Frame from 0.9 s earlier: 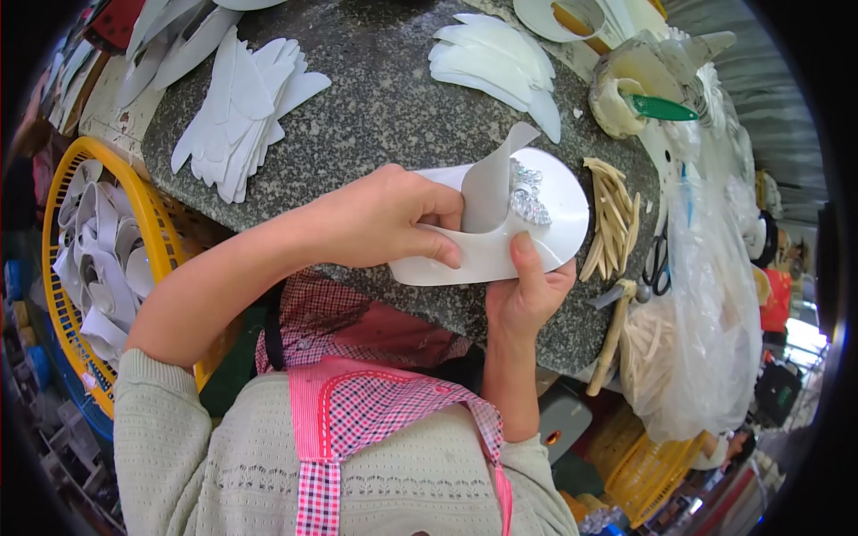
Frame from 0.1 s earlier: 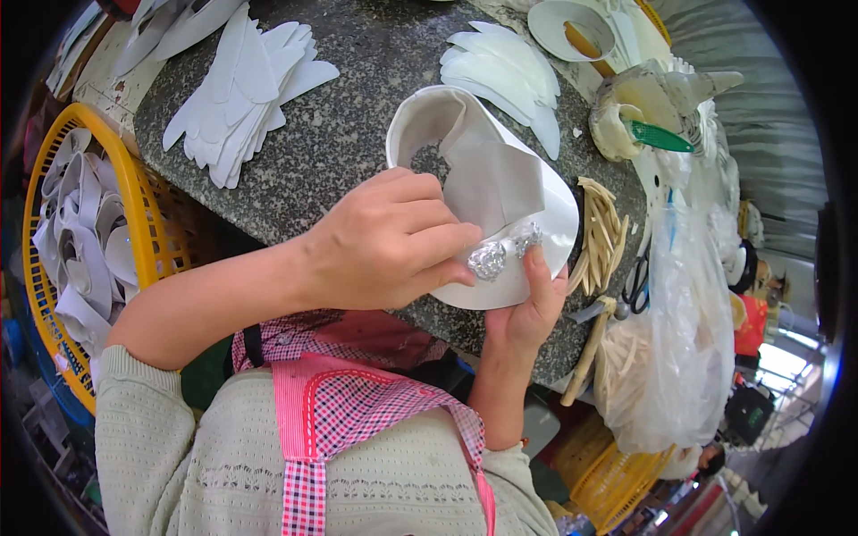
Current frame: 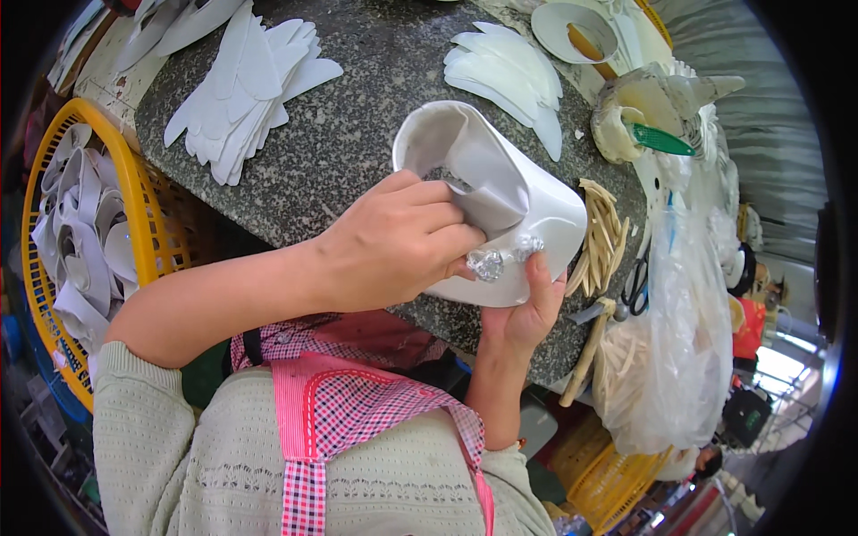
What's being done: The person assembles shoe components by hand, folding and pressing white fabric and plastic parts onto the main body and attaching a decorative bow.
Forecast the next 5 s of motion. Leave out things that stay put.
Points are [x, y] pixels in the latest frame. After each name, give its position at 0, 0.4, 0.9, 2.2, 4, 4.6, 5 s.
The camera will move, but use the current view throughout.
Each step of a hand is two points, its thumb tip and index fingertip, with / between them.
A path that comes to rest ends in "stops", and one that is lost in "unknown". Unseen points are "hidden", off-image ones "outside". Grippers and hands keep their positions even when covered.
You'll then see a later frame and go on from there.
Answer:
white shoe upper with a sparkly bow: [496, 201] [511, 204] [498, 270] [503, 232] [489, 274] [539, 245] [504, 235]
left hand: [443, 268]/[469, 243] [469, 283]/[486, 247] [418, 273]/[446, 270] [468, 284]/[471, 263] [515, 216]/[502, 223] [519, 284]/[542, 243] [497, 298]/[512, 277]
right hand: [532, 260]/[545, 220] [528, 278]/[551, 229] [545, 280]/[546, 225] [506, 262]/[530, 234] [537, 304]/[534, 240] [559, 317]/[553, 242] [545, 311]/[548, 261]

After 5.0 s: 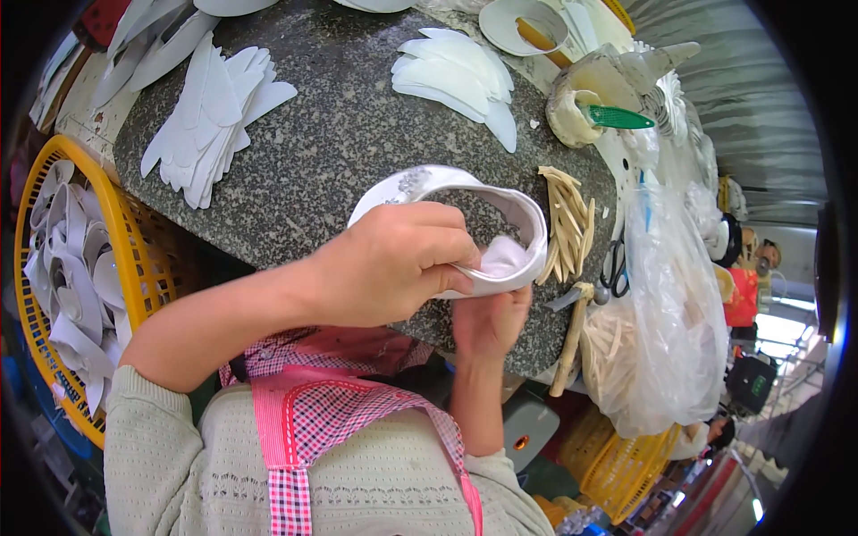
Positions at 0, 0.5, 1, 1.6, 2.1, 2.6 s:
white shoe upper with a sparkly bow: [463, 228] [463, 147] [435, 212] [459, 203] [468, 190] [468, 187]
left hand: [458, 288]/[469, 266] [406, 269]/[422, 263] [370, 277]/[407, 258] [393, 264]/[419, 238] [403, 256]/[417, 241] [438, 233]/[445, 222]
right hand: [514, 299]/[514, 250] [460, 276]/[474, 270] [457, 289]/[455, 256] [463, 294]/[462, 255] [462, 279]/[467, 235] [451, 283]/[459, 246]

